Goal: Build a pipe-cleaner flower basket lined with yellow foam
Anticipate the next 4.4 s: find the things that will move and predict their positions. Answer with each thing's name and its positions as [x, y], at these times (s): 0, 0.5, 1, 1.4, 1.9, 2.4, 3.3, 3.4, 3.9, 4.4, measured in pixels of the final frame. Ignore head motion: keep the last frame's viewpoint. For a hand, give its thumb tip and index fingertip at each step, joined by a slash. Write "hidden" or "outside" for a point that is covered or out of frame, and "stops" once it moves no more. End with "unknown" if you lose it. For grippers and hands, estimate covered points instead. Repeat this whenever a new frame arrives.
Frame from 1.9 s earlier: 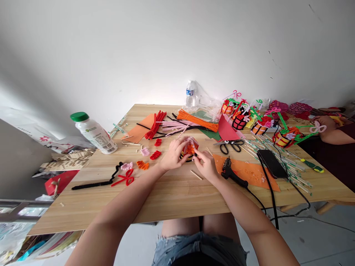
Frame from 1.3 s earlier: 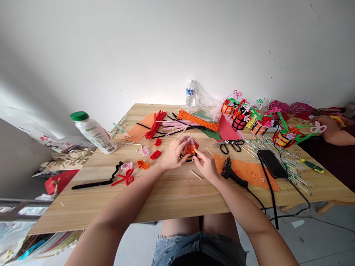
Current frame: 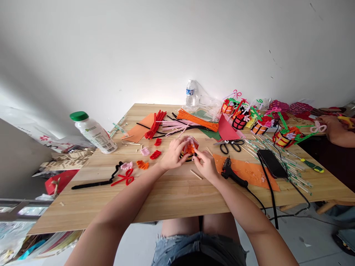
red pipe-cleaner petal piece: [155, 154] [155, 154] [155, 154] [155, 154] [155, 154] [155, 154] [155, 154] [155, 154] [171, 158] [187, 161]
left hand: [189, 155]/[191, 140] [189, 155]/[191, 140] [189, 155]/[191, 140] [189, 155]/[192, 140] [189, 155]/[191, 140] [189, 155]/[192, 140] [142, 137]/[143, 134] [150, 147]/[151, 147] [175, 160]/[173, 159] [182, 163]/[187, 164]
right hand: [195, 156]/[192, 148] [195, 156]/[192, 148] [195, 156]/[192, 148] [195, 156]/[192, 148] [195, 156]/[192, 147] [195, 156]/[192, 147] [204, 150]/[202, 143] [204, 151]/[201, 144] [196, 160]/[192, 153] [192, 162]/[188, 158]

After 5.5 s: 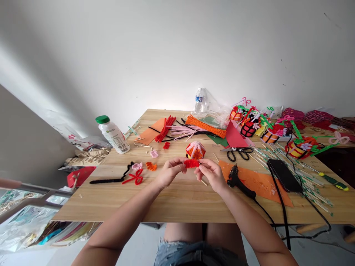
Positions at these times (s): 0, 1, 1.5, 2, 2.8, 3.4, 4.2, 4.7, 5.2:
red pipe-cleaner petal piece: [191, 163] [192, 167] [195, 170] [193, 167] [189, 172] [189, 165] [193, 166] [194, 176] [193, 182]
left hand: [187, 165]/[189, 162] [189, 167]/[193, 165] [190, 170]/[196, 165] [194, 167]/[194, 168] [198, 174]/[196, 171] [190, 163]/[190, 166] [193, 166]/[194, 165] [195, 175]/[192, 183] [194, 183]/[193, 189]
right hand: [200, 166]/[197, 162] [193, 173]/[193, 169] [198, 170]/[194, 172] [197, 165]/[198, 166] [193, 172]/[192, 168] [192, 170]/[195, 170] [197, 165]/[198, 165] [196, 172]/[192, 171] [196, 180]/[192, 176]

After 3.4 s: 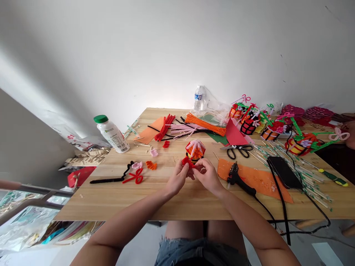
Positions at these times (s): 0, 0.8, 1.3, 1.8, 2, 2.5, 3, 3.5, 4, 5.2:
red pipe-cleaner petal piece: [189, 163] [193, 164] [194, 174] [193, 181] [194, 182] [196, 180] [195, 181] [193, 174] [195, 176] [196, 178]
black hot glue gun: [239, 180] [239, 180] [239, 180] [239, 180] [239, 180] [239, 180] [239, 180] [239, 180] [239, 180] [246, 175]
left hand: [190, 162]/[190, 164] [193, 164]/[194, 163] [195, 174]/[192, 181] [194, 181]/[193, 188] [195, 184]/[195, 189] [198, 181]/[198, 185] [199, 181]/[197, 183] [195, 173]/[190, 177] [195, 173]/[190, 178] [197, 176]/[199, 180]
right hand: [192, 168]/[195, 168] [197, 163]/[198, 163] [196, 171]/[192, 169] [196, 178]/[192, 174] [195, 180]/[191, 174] [194, 174]/[195, 174] [193, 175]/[193, 176] [194, 172]/[193, 168] [194, 172]/[197, 172] [248, 183]/[242, 172]

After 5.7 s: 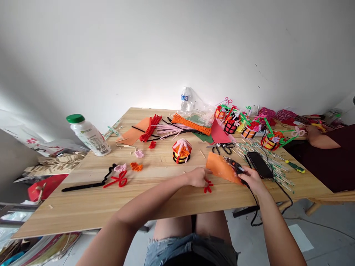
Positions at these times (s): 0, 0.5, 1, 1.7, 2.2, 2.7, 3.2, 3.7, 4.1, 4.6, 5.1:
red pipe-cleaner petal piece: [208, 185] [197, 186] [183, 168] [177, 165] [178, 166] [177, 166] [177, 166] [177, 167] [176, 167] [177, 171] [177, 171]
black hot glue gun: [237, 168] [253, 151] [205, 140] [206, 164] [199, 163] stops
glue-stained orange sheet: [226, 168] [233, 173] stops
left hand: [207, 185]/[209, 187] [198, 183]/[198, 188] [184, 166]/[185, 167] [179, 163]/[179, 167] [179, 165]/[180, 166] [178, 164]/[180, 165] [178, 164]/[179, 165] stops
right hand: [238, 173]/[235, 167] [253, 156]/[244, 152] [202, 144]/[200, 143] [203, 169]/[200, 171] [197, 166]/[197, 173] [195, 165]/[196, 170] stops

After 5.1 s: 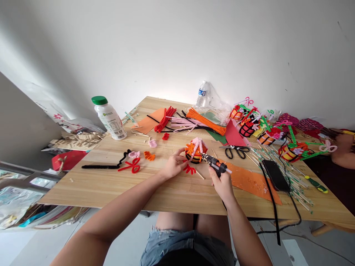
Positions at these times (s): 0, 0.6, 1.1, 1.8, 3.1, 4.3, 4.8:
red pipe-cleaner petal piece: [190, 170] [190, 170] [190, 170] [190, 170] [193, 169] [197, 181] [197, 181]
black hot glue gun: [215, 164] [215, 166] [216, 166] [237, 174] [251, 192] stops
left hand: [188, 162]/[190, 163] [189, 162]/[190, 163] [189, 162]/[190, 164] [188, 161]/[189, 163] [196, 164]/[193, 167] [201, 180]/[199, 184] [202, 180]/[199, 184]
right hand: [209, 168]/[209, 170] [209, 170]/[209, 173] [209, 169]/[209, 171] [240, 172]/[228, 175] [203, 177]/[205, 170] [212, 181]/[203, 176] unknown

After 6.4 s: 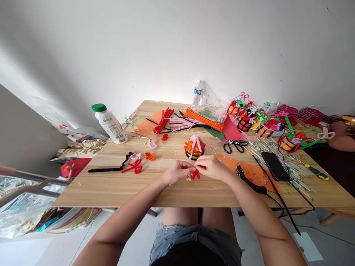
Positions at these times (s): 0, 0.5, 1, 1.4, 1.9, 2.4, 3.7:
red pipe-cleaner petal piece: [195, 174] [197, 161] [196, 148] stops
left hand: [197, 171]/[195, 174] [196, 163]/[194, 166] [194, 150]/[195, 151] [194, 151]/[195, 152] [194, 150]/[194, 149] [194, 150]/[198, 145] [194, 150]/[198, 145]
right hand: [196, 166]/[196, 172] [204, 157]/[200, 158] [203, 147]/[199, 147] stops

